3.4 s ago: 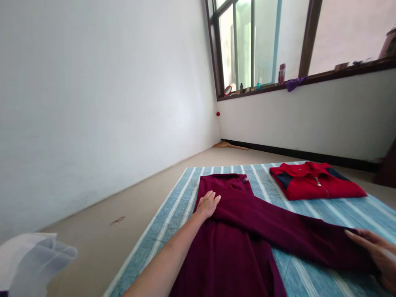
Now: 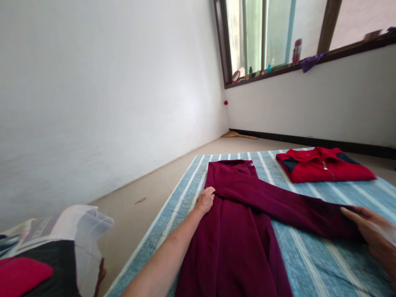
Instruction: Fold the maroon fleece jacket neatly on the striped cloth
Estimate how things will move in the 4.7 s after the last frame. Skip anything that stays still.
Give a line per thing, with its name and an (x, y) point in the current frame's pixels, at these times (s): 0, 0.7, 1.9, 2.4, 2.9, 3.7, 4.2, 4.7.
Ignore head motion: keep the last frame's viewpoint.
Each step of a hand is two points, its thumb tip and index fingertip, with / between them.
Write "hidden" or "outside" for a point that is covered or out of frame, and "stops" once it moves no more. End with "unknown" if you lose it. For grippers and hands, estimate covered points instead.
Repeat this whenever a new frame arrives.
maroon fleece jacket: (235, 219) (234, 219) (235, 209) (235, 213) (234, 223) (234, 240) (229, 229) (231, 230)
left hand: (212, 195)/(217, 193) (215, 196)/(218, 193) (224, 172)/(222, 169) (221, 172)/(223, 166) (224, 173)/(227, 172) outside/(241, 273) outside/(240, 287) outside/(242, 287)

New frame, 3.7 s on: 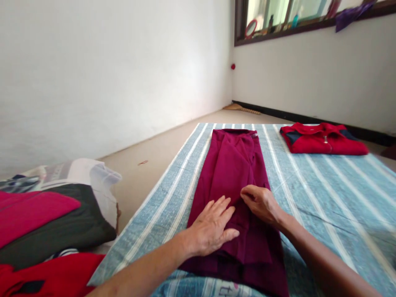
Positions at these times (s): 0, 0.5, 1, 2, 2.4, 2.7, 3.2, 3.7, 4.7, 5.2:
left hand: (237, 235)/(236, 209) (232, 243)/(235, 216) (227, 254)/(237, 215) (202, 202)/(203, 197) (202, 211)/(216, 208) (223, 204)/(227, 211) (242, 165)/(239, 170) (228, 163)/(226, 166) (218, 162)/(223, 161) (218, 162)/(223, 161)
right hand: (242, 194)/(241, 199) (240, 192)/(238, 197) (247, 187)/(242, 190) (252, 184)/(250, 187) (243, 168)/(244, 170) (242, 168)/(245, 171) (241, 168)/(244, 170) (224, 169)/(221, 172) (221, 169)/(224, 166) (221, 170)/(225, 170)

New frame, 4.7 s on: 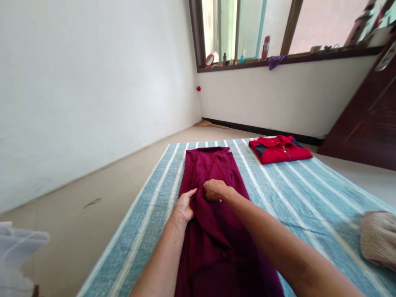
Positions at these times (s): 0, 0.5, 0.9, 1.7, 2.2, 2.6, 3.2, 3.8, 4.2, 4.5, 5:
maroon fleece jacket: (213, 210) (214, 211) (216, 212) (226, 208) (225, 211) (223, 215) (223, 214) (225, 216) (226, 219) (226, 220) (225, 224)
left hand: (199, 190)/(204, 188) (199, 190)/(204, 187) (200, 190)/(204, 188) (220, 188)/(220, 192) (218, 184)/(220, 191) (218, 190)/(219, 192) (225, 195)/(220, 193) (232, 194)/(223, 184) (230, 197)/(224, 190) outside/(230, 246) (207, 290)/(223, 255)
right hand: (204, 196)/(207, 193) (203, 199)/(208, 197) (209, 192)/(214, 194) (253, 176)/(256, 177) (255, 180)/(253, 179) (227, 202)/(223, 204) (238, 187)/(247, 193) (249, 184)/(256, 190) (249, 185)/(257, 190) (245, 185)/(254, 192) (238, 210)/(241, 214)

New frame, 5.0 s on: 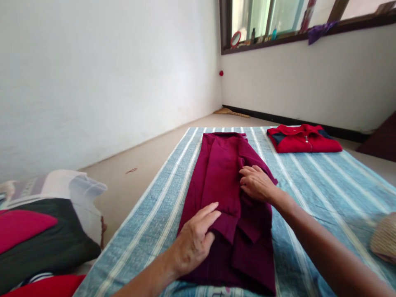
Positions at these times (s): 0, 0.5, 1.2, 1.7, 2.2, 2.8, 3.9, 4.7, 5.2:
maroon fleece jacket: (228, 194) (228, 194) (231, 194) (229, 193) (226, 192) (225, 190) (222, 182) (220, 179) (218, 178)
left hand: (207, 232)/(222, 214) (207, 216)/(217, 208) (223, 268)/(232, 231) (239, 267)/(234, 237) (236, 253)/(238, 221) (229, 251)/(240, 221) (218, 206)/(220, 189) (158, 183)/(168, 174) (196, 176)/(196, 165)
right hand: (242, 187)/(244, 190) (252, 202)/(245, 201) (264, 194)/(267, 192) (262, 195)/(264, 191) (256, 196)/(252, 195) (245, 202)/(232, 203) (213, 186)/(208, 190) (243, 180)/(238, 182) (242, 182)/(238, 186)

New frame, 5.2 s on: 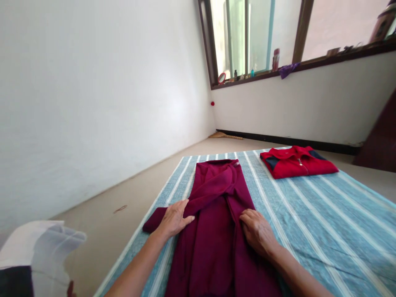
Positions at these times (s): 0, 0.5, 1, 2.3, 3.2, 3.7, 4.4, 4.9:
maroon fleece jacket: (217, 219) (215, 212) (216, 209) (217, 217) (214, 209) (215, 207) (215, 208) (219, 213)
left hand: (192, 217)/(191, 203) (178, 184)/(177, 190) (181, 183)/(180, 186) (192, 189)/(189, 187) (186, 159)/(184, 159) (183, 161)/(181, 160) (195, 177)/(194, 173) (227, 197)/(225, 193)
right hand: (244, 221)/(241, 226) (243, 221)/(239, 225) (243, 219)/(238, 224) (230, 241)/(230, 233) (235, 220)/(234, 225) (231, 222)/(231, 227) (228, 226)/(226, 230) (226, 225)/(226, 229)

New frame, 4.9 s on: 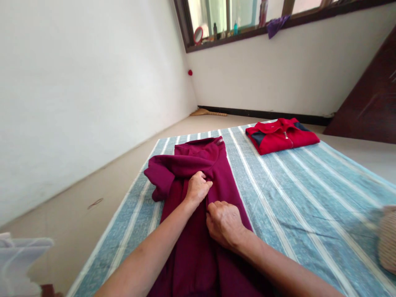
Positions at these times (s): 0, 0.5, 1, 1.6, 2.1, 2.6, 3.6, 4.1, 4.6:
maroon fleece jacket: (202, 202) (206, 212) (209, 225) (209, 223) (200, 221) (197, 204) (196, 194) (192, 194) (194, 197)
left hand: (210, 183)/(207, 179) (208, 181)/(205, 171) (212, 199)/(213, 195) (231, 251)/(228, 234) (228, 252)/(227, 236) (225, 254)/(224, 236) (158, 190)/(159, 187) (88, 232)/(94, 218) (128, 248)/(129, 226)
right hand: (210, 215)/(210, 217) (220, 198)/(219, 200) (220, 201)/(220, 201) (229, 188)/(225, 189) (210, 207)/(206, 199) (204, 194)/(202, 192) (203, 194)/(199, 191) (204, 194)/(200, 192) (210, 188)/(205, 182)

